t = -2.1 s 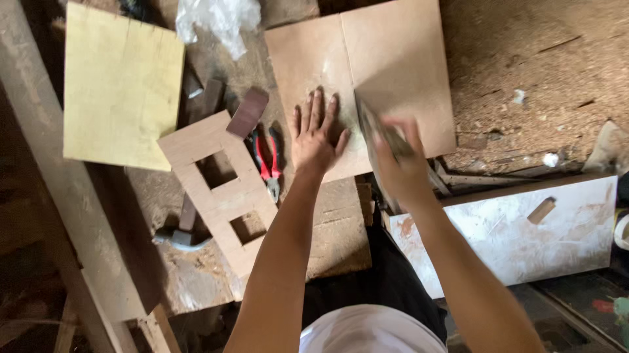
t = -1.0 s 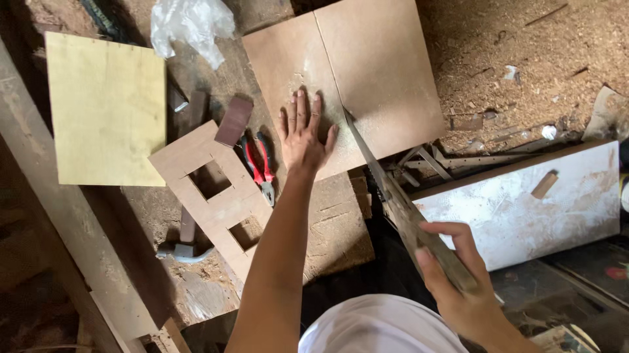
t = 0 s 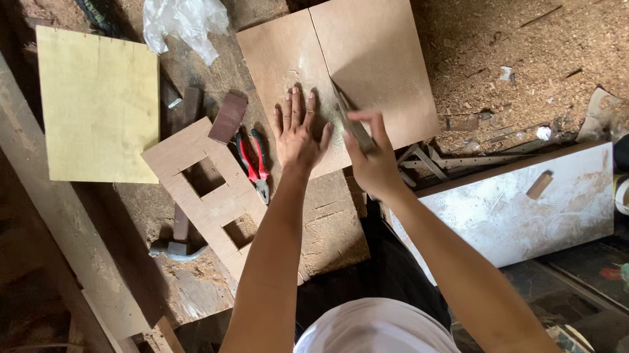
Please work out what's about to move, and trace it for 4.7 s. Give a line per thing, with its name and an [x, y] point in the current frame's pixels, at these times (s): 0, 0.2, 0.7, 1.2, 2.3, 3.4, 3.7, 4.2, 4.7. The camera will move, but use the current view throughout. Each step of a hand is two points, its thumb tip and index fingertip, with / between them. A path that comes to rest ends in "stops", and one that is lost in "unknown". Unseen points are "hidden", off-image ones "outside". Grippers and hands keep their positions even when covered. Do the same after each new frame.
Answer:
hand saw: [352, 120] [371, 153] [349, 119] [382, 177] [384, 191] [352, 119] [389, 206] [359, 145] [363, 153]
right hand: [349, 138]/[353, 128] [375, 171]/[377, 155] [347, 140]/[350, 129] [390, 201]/[392, 181] [397, 222]/[400, 203] [353, 138]/[356, 127] [397, 238]/[401, 217] [355, 176]/[360, 152] [362, 196]/[368, 197]

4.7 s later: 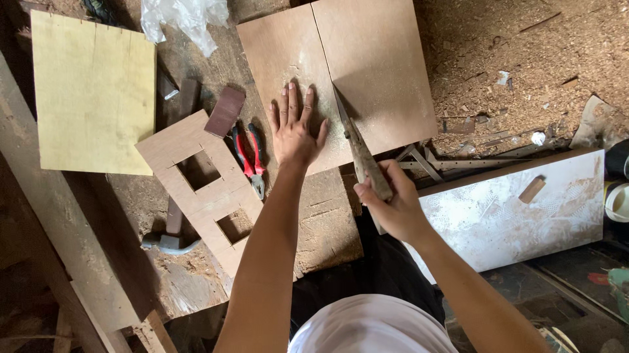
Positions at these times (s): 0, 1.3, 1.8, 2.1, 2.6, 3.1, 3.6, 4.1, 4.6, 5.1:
hand saw: [360, 149] [368, 155] [353, 121] [366, 132] [405, 150] [454, 148] [440, 149] [409, 139] [373, 130] [361, 128]
brown plywood board with a saw cut: [336, 80] [335, 79] [335, 83] [332, 89] [344, 114] [414, 101] [408, 93] [365, 93] [336, 95] [338, 90]
left hand: [329, 121]/[312, 87] [329, 121]/[312, 86] [325, 119]/[302, 88] [307, 121]/[267, 102] [334, 124]/[328, 121] [441, 106]/[419, 96] [412, 109]/[403, 106] [323, 115]/[319, 108] [285, 120]/[289, 120] [281, 123]/[282, 97]
right hand: [358, 192]/[364, 193] [372, 181]/[369, 189] [353, 142]/[356, 160] [373, 144]/[373, 163] [431, 142]/[425, 152] [481, 144]/[481, 155] [477, 147]/[475, 158] [432, 143]/[427, 162] [384, 141]/[380, 148] [362, 149]/[368, 151]

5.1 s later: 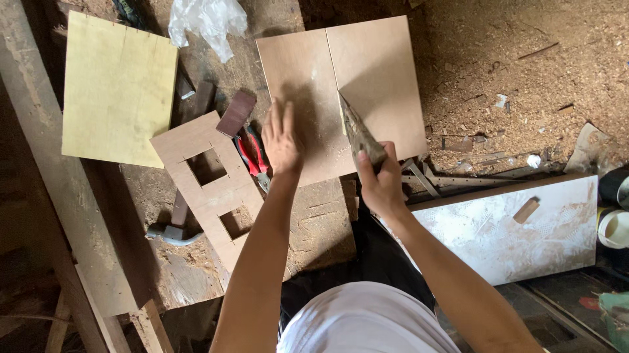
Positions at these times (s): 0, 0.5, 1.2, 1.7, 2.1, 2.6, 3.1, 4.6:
hand saw: [360, 135] [350, 137] [358, 122] [374, 164] [370, 162] [360, 131] stops
brown plywood board with a saw cut: [341, 100] [342, 95] [337, 86] [338, 87] stops
left hand: [286, 127]/[289, 103] [319, 128]/[297, 104] [339, 180]/[326, 119] [339, 177]/[328, 117] [339, 177]/[329, 116] stops
right hand: [360, 154]/[366, 157] [348, 162]/[357, 161] [358, 135]/[359, 156] [385, 188]/[376, 193] [380, 189]/[373, 205] [362, 147]/[366, 175] [361, 151]/[359, 170] [358, 153]/[357, 164]

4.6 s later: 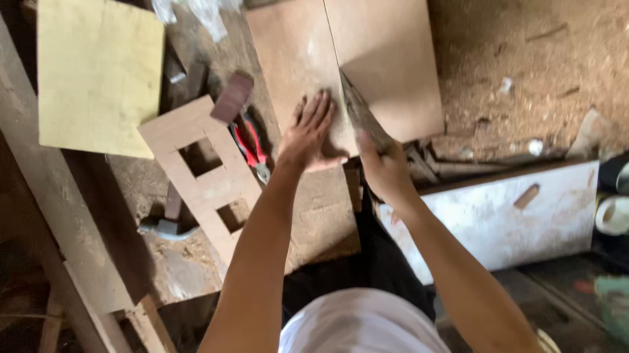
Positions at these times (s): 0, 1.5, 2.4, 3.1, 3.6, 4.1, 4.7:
hand saw: [362, 116] [365, 141] [376, 139] [366, 125] [376, 130] [354, 99] [350, 101]
brown plywood board with a saw cut: [344, 71] [350, 77] [335, 73] [336, 64] [338, 62] [333, 62] [338, 66]
right hand: [362, 143]/[360, 155] [369, 168]/[369, 191] [385, 164]/[373, 160] [374, 145]/[378, 111] [384, 154]/[384, 120] [365, 127]/[367, 99] [352, 125]/[355, 98]

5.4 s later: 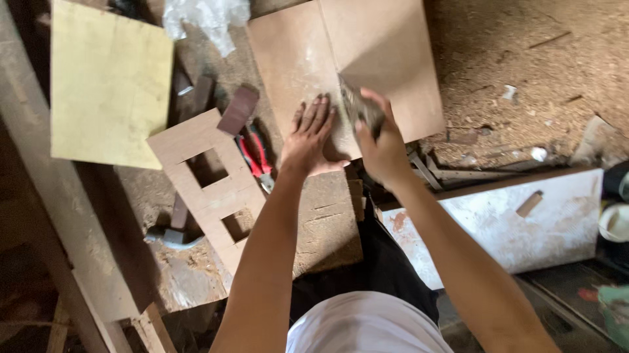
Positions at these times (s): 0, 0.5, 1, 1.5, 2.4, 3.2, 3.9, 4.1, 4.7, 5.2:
hand saw: [360, 110] [374, 133] [374, 134] [358, 118] [368, 139] [360, 144] [372, 139] [372, 143] [376, 162] [363, 120]
brown plywood board with a saw cut: [344, 76] [343, 73] [356, 83] [342, 77] [340, 78] [338, 81] [347, 81] [354, 79] [343, 82] [345, 78]
left hand: [348, 168]/[332, 107] [347, 165]/[331, 107] [349, 177]/[344, 114] [352, 169]/[334, 110] [343, 174]/[330, 110] [346, 158]/[331, 110] [342, 176]/[332, 113] [340, 180]/[338, 114] [345, 176]/[333, 112] [344, 175]/[333, 109]
right hand: [360, 128]/[362, 103] [383, 160]/[385, 134] [374, 157]/[380, 127] [358, 144]/[363, 110] [370, 167]/[374, 133] [364, 176]/[370, 149] [373, 162]/[378, 137] [369, 175]/[377, 146] [384, 201]/[392, 166] [365, 141]/[366, 121]

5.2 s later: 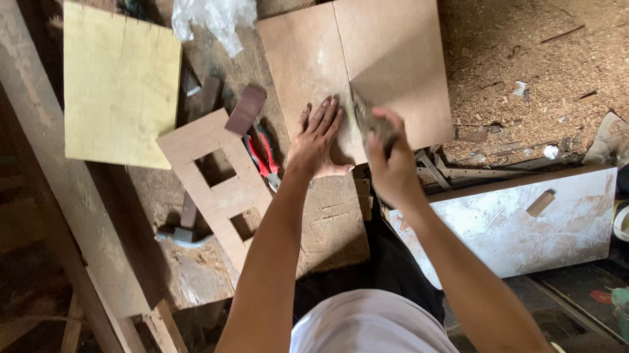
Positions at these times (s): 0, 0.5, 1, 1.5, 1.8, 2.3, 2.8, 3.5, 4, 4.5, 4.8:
hand saw: [371, 123] [374, 134] [395, 192] [384, 164] [391, 194] [391, 178] [397, 169] [404, 164] [405, 168] [370, 117] [391, 182]
left hand: [351, 178]/[341, 112] [351, 178]/[341, 113] [350, 179]/[339, 113] [351, 178]/[342, 113] [350, 177]/[340, 113] [353, 179]/[344, 112] [338, 145]/[340, 106] [333, 130]/[322, 97] [336, 136]/[323, 101] [342, 129]/[328, 95] [341, 128]/[328, 94]
right hand: [374, 144]/[375, 124] [381, 156]/[382, 139] [406, 227]/[410, 202] [389, 188]/[393, 165] [397, 233]/[404, 208] [394, 207]/[401, 180] [400, 205]/[402, 173] [405, 205]/[408, 174] [411, 200]/[416, 169] [368, 147]/[372, 124] [392, 217]/[398, 189]

